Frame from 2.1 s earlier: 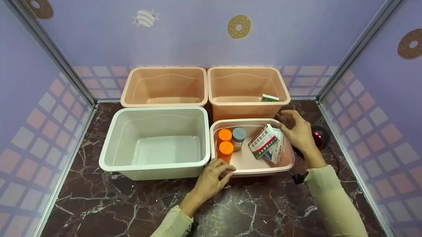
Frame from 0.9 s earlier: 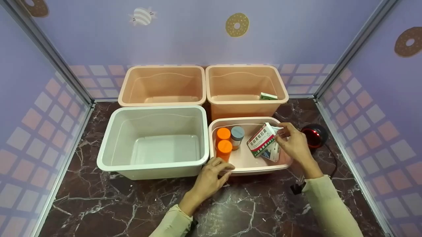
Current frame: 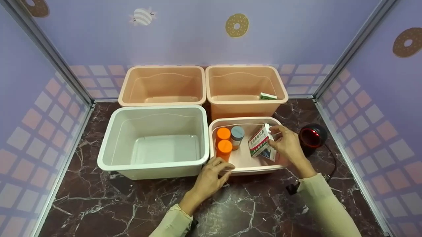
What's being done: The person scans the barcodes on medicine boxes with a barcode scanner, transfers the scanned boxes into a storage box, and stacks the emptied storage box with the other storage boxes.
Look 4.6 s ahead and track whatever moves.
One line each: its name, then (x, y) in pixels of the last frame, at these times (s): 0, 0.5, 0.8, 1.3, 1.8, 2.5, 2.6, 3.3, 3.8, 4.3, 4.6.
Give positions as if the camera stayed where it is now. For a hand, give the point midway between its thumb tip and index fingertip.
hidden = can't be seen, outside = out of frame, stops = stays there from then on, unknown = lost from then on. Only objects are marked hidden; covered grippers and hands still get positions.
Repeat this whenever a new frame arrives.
white medicine box with red and green stripes: (260, 140) (259, 141) (259, 140) (258, 140) (257, 141) (259, 138) (260, 138) (268, 137) (277, 134) (286, 133) (293, 132)
right hand: (266, 133) (265, 132) (264, 132) (261, 136) (261, 136) (266, 133) (267, 133) (276, 131) (286, 128) (297, 128) (306, 128)

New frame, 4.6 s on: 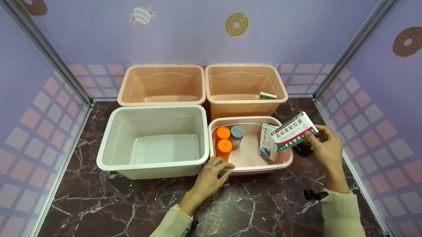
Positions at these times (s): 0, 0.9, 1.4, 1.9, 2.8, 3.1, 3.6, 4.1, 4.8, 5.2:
white medicine box with red and green stripes: (293, 131) (307, 131) (312, 138) (310, 145) (308, 151) (308, 152) (308, 152) (310, 152) (307, 149) (306, 147)
right hand: (306, 127) (319, 127) (325, 135) (321, 141) (318, 148) (318, 150) (318, 151) (320, 151) (316, 150) (315, 147)

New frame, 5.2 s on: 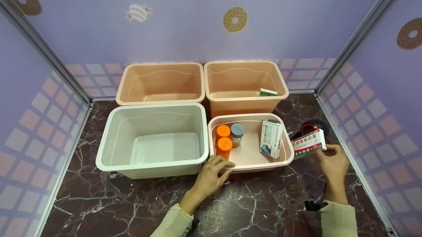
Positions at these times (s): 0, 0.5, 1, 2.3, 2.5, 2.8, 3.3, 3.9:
white medicine box with red and green stripes: (308, 144) (311, 143) (314, 142) (307, 134) (307, 132) (306, 127) (307, 122) (308, 114)
right hand: (317, 144) (321, 143) (324, 142) (317, 133) (316, 130) (316, 126) (316, 120) (318, 112)

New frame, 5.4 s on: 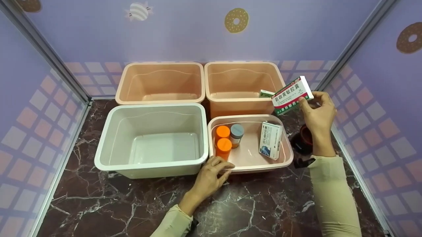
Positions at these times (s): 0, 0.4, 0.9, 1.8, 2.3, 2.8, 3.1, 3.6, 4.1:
white medicine box with red and green stripes: (291, 95) (287, 91) (282, 85) (271, 79) (265, 80) (261, 82) (259, 84) (256, 88) (260, 93)
right hand: (301, 94) (298, 89) (292, 82) (280, 76) (271, 78) (267, 80) (264, 82) (262, 85) (265, 88)

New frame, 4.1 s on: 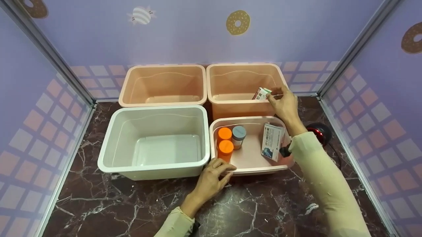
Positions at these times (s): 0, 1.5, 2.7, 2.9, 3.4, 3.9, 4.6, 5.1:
right hand: (267, 90) (277, 110) (278, 125) (278, 127) (276, 130) (272, 133) (271, 136) (274, 133)

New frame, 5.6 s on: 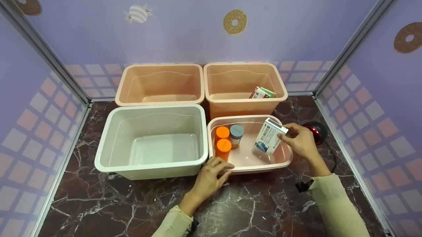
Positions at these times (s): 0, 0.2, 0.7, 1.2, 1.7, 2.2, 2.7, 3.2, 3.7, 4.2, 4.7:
white medicine box with blue picture: (270, 136) (271, 135) (277, 132) (284, 129) (289, 128) (296, 127) (302, 126) (308, 128) (310, 131) (313, 136) (316, 140)
right hand: (277, 130) (279, 128) (286, 125) (294, 122) (301, 121) (308, 120) (314, 121) (320, 123) (320, 126) (325, 132) (327, 137)

